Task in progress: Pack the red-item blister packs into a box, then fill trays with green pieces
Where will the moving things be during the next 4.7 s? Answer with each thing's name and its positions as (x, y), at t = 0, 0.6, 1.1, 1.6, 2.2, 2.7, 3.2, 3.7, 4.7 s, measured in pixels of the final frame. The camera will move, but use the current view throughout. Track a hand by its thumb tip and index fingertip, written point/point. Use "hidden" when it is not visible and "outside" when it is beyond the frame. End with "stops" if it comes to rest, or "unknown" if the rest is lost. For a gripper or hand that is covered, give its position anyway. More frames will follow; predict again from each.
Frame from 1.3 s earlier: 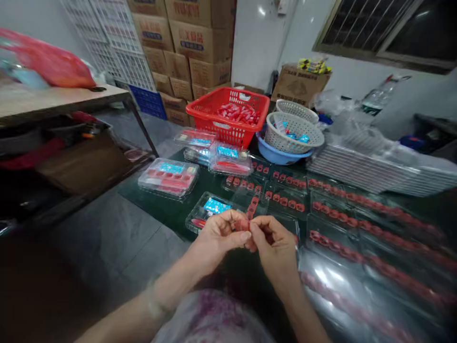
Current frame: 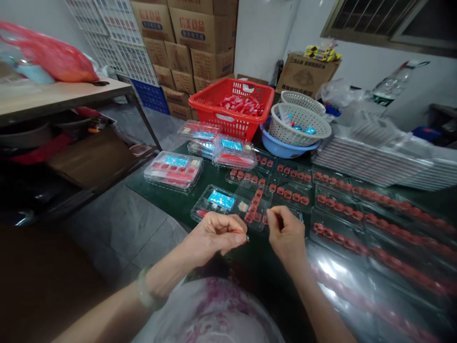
small red plastic piece: (236, 230) (241, 227) (245, 225) (244, 239) (245, 240) (239, 247) (237, 255) (241, 229) (244, 230)
left hand: (248, 236)/(245, 241) (251, 240)/(244, 245) (249, 229)/(248, 232) (253, 243)/(248, 247) (254, 250)/(249, 251) (238, 262)/(236, 260) (245, 276)/(242, 270) (238, 225)/(241, 228) (243, 220)/(245, 232)
right hand: (267, 214)/(266, 219) (250, 235)/(248, 243) (255, 232)/(247, 227) (265, 225)/(262, 228) (260, 233)/(259, 240) (254, 248)/(239, 251) (274, 218)/(271, 218) (255, 229)/(252, 230) (245, 237)/(244, 230)

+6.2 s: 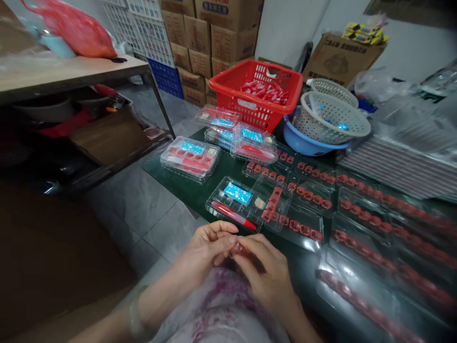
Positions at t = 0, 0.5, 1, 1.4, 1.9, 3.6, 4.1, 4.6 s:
small red plastic piece: (239, 248) (267, 210) (287, 183) (280, 181) hidden hidden hidden hidden
left hand: (238, 238)/(238, 232) (253, 242)/(256, 236) (246, 201)/(246, 200) (237, 199)/(235, 197) (238, 195)/(237, 193) outside outside (347, 65)/(331, 66)
right hand: (240, 256)/(234, 242) (249, 262)/(246, 255) (289, 187)/(289, 184) (279, 182)/(282, 185) (294, 176)/(288, 172) (423, 20)/(396, 29) unknown

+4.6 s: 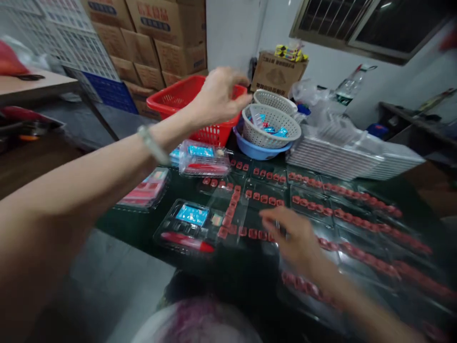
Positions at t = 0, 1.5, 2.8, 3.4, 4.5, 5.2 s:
clear blister tray with red pieces: (230, 212) (219, 202) (215, 208) (198, 228) (189, 233) (176, 229)
clear blister tray with red pieces: (255, 234) (255, 234) (255, 234) (255, 234) (255, 234) (253, 248)
left hand: (251, 94)/(245, 93) (168, 245)/(179, 235) (171, 228)/(177, 223) (169, 219)/(166, 216) (197, 261)/(202, 222) (238, 267)/(239, 254)
right hand: (271, 217)/(264, 211) (242, 219)/(245, 196) (220, 203)/(212, 193) (213, 199)/(208, 185) (230, 259)/(221, 247) (263, 271)/(255, 272)

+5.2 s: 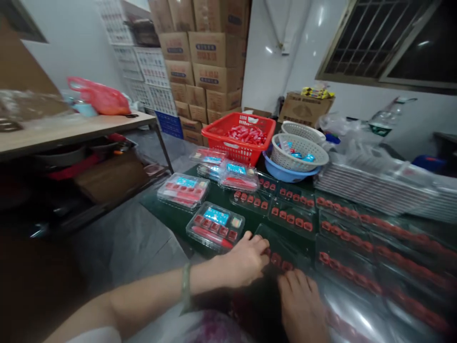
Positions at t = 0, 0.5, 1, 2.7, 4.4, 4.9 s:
clear blister tray with red pieces: (280, 261) (278, 242) (258, 168) (253, 164) (248, 153) (227, 159)
clear blister pack with red pen and blue packet: (239, 174) (239, 174) (239, 174) (249, 169) (245, 155) (227, 164)
left hand: (265, 275)/(267, 263) (257, 242)/(264, 242) (223, 159)/(221, 151) (261, 176)/(259, 156) (246, 164)/(257, 148) (221, 166)/(232, 166)

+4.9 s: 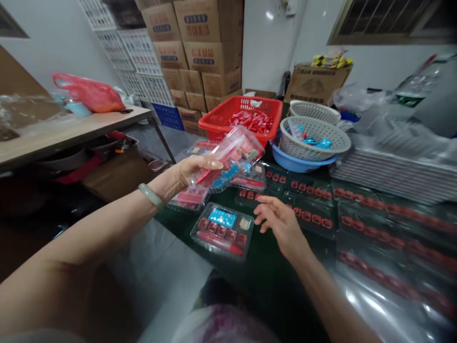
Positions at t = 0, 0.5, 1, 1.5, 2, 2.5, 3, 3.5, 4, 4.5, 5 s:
clear blister tray with red pieces: (228, 157) (213, 180) (197, 202) (217, 215) (239, 237) (231, 236) (231, 236) (231, 236) (231, 236) hidden hidden
clear blister pack with red pen and blue packet: (228, 162) (216, 188) (204, 214) (227, 237) (242, 246) (234, 244) (234, 244) (234, 244) (234, 244) (234, 244) hidden
clear blister pack with red pen and blue packet: (250, 177) (250, 177) (250, 177) (250, 177) (250, 177) (250, 177) (250, 177) (242, 172) (240, 167) (242, 210) (237, 231)
right hand: (259, 210)/(256, 204) (253, 268)/(244, 262) (270, 274)/(264, 265) (257, 281)/(250, 261) (279, 273)/(275, 259) (293, 246)/(290, 235) (311, 229)/(308, 231) (308, 234)/(307, 237) (310, 232)/(303, 233) (310, 233)/(307, 236) (318, 233)/(316, 236)

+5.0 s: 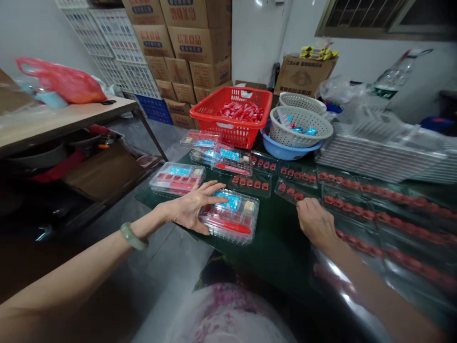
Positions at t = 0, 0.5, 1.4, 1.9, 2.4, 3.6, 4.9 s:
clear blister tray with red pieces: (297, 194) (293, 206) (278, 191) (311, 180) (247, 185) (225, 212) hidden
clear blister pack with red pen and blue packet: (233, 159) (233, 159) (233, 159) (233, 159) (233, 159) (230, 159) (234, 206)
clear blister tray with red pieces: (250, 183) (250, 183) (250, 183) (250, 183) (250, 183) (250, 183) (268, 182)
left hand: (207, 234)/(229, 201) (264, 198)/(279, 180) (241, 194)/(253, 180) (261, 193)/(266, 174) (211, 218)/(203, 188) (224, 175)/(229, 150) (218, 228)/(239, 198)
right hand: (302, 209)/(300, 212) (299, 220)/(294, 223) (303, 201)/(315, 168) (272, 230)/(303, 139) (244, 219)/(253, 162) (268, 198)/(264, 193) (283, 201)/(282, 204)

